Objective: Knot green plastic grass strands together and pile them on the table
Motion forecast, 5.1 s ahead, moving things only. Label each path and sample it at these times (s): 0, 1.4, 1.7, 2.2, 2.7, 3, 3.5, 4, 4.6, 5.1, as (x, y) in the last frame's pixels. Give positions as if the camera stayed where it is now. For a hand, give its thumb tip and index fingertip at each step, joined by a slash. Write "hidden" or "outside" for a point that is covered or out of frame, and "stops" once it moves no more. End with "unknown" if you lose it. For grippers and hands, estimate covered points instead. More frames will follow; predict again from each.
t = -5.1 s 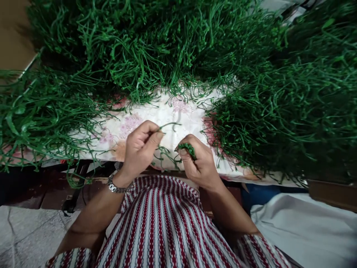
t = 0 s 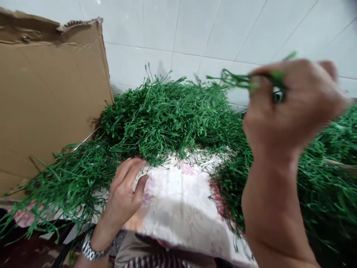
bunch of green plastic grass strands: (254, 80) (187, 215) (184, 226) (181, 219) (175, 213) (169, 210) (170, 226) (174, 228) (172, 224) (190, 224)
left hand: (144, 175)/(147, 162) (151, 193)/(157, 187) (169, 218)/(182, 211) (166, 212)/(169, 216) (173, 216)/(173, 214) (166, 215)/(163, 213) (168, 224)/(167, 221) (172, 222)/(170, 223) (176, 225)/(170, 220) (178, 225)/(184, 228)
right hand: (250, 84)/(240, 80) (203, 226)/(199, 221) (195, 228)/(188, 225) (197, 233)/(188, 234) (188, 228)/(181, 227) (191, 241)/(183, 232) (197, 219)/(192, 214) (190, 230)/(179, 216) (190, 234)/(181, 239) (214, 216)/(204, 203)

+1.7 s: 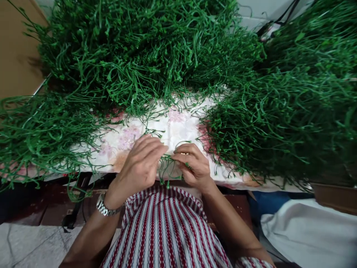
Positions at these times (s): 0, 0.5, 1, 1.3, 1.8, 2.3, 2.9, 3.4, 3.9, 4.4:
bunch of green plastic grass strands: (167, 161) (164, 156) (158, 152) (150, 149) (151, 162) (154, 163) (152, 160) (173, 159) (172, 163) (171, 165)
left hand: (151, 157)/(164, 149) (149, 152)/(153, 155) (156, 154)/(157, 153) (147, 154)/(144, 153) (147, 160)/(148, 159) (153, 158)/(152, 160) (156, 160)/(151, 158) (161, 161)/(167, 162) (167, 165)/(171, 165) (164, 167)/(168, 170)
right hand: (179, 161)/(170, 159) (180, 165)/(171, 166) (171, 162)/(163, 162) (173, 171)/(163, 165) (179, 153)/(171, 149) (171, 163)/(158, 152) (171, 165)/(159, 170) (195, 145)/(186, 135) (176, 164)/(175, 158) (174, 166)/(174, 163)

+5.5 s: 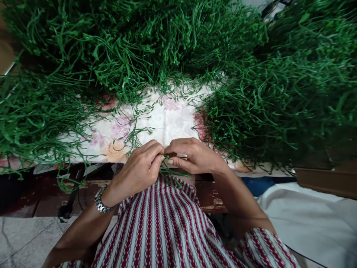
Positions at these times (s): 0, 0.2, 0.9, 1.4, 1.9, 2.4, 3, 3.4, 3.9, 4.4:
bunch of green plastic grass strands: (166, 164) (166, 167) (163, 156) (165, 181) (161, 189) (163, 162) (166, 154) (164, 155) (163, 171) (163, 170)
left hand: (160, 154)/(162, 160) (156, 158)/(159, 165) (159, 149)/(159, 155) (160, 169)/(159, 180) (157, 178)/(152, 191) (161, 150)/(160, 155) (162, 146)/(163, 151) (161, 153)/(162, 152) (156, 167)/(156, 174) (151, 169)/(150, 180)
right hand: (168, 162)/(164, 158) (168, 162)/(169, 164) (164, 152)/(161, 151) (173, 176)/(180, 180) (178, 190)/(184, 195) (174, 158)/(173, 161) (167, 155)/(168, 151) (166, 158)/(167, 156) (166, 171)/(167, 175) (175, 171)/(177, 176)

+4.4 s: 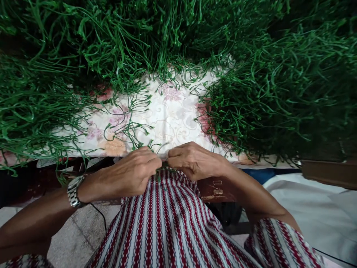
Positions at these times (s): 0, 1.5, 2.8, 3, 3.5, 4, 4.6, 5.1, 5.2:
bunch of green plastic grass strands: (164, 164) (168, 152) (164, 159) (162, 158) (153, 148) (167, 143) (170, 144) (170, 149) (170, 150)
left hand: (151, 163)/(151, 174) (160, 149)/(161, 152) (167, 149)/(163, 151) (166, 147)/(161, 149) (154, 133)/(151, 135) (167, 133)/(167, 132) (162, 145)/(164, 146) (166, 152)/(167, 154) (164, 151)/(165, 156)
right hand: (177, 164)/(179, 169) (336, 68)/outside (166, 155)/(166, 158) (163, 160)/(160, 162) (245, 120)/(239, 123) (165, 148)/(165, 148) (173, 147)/(172, 146) (171, 155)/(168, 148) (171, 155)/(170, 154)

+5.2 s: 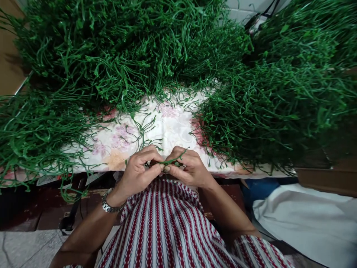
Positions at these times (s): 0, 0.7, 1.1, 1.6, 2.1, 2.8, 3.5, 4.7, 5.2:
bunch of green plastic grass strands: (166, 162) (166, 170) (165, 178) (162, 192) (162, 189) (159, 175) (165, 174) (143, 164) (156, 148)
left hand: (161, 164)/(162, 168) (160, 169)/(158, 178) (154, 175)/(149, 185) (149, 181)/(140, 192) (150, 179)/(142, 192) (150, 166)/(154, 174) (153, 167)/(159, 161) (143, 149)/(148, 153) (157, 142)/(162, 142)
right hand: (167, 167)/(166, 166) (166, 175)/(167, 174) (167, 170)/(168, 173) (165, 180)/(171, 184) (168, 183)/(173, 188) (164, 165)/(168, 169) (159, 162)/(164, 171) (176, 159)/(176, 166) (172, 149)/(169, 149)

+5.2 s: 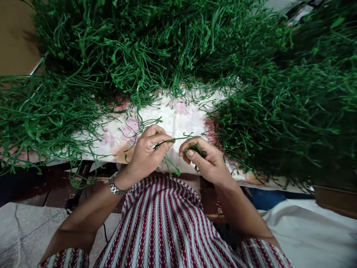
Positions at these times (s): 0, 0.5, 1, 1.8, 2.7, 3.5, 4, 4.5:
bunch of green plastic grass strands: (168, 147) (173, 144) (174, 145) (174, 150) (172, 174) (176, 152) (174, 159) (172, 155)
left hand: (171, 141)/(176, 142) (172, 139)/(174, 136) (171, 148)/(171, 143) (173, 155)/(170, 151) (169, 172)/(158, 179) (173, 151)/(160, 162) (171, 155)/(161, 168) (166, 154)/(162, 165)
right hand: (187, 151)/(183, 150) (173, 152)/(172, 141) (178, 149)/(175, 144) (177, 155)/(175, 157) (176, 175)/(184, 179) (172, 160)/(171, 155) (172, 165)/(178, 168) (178, 159)/(175, 163)

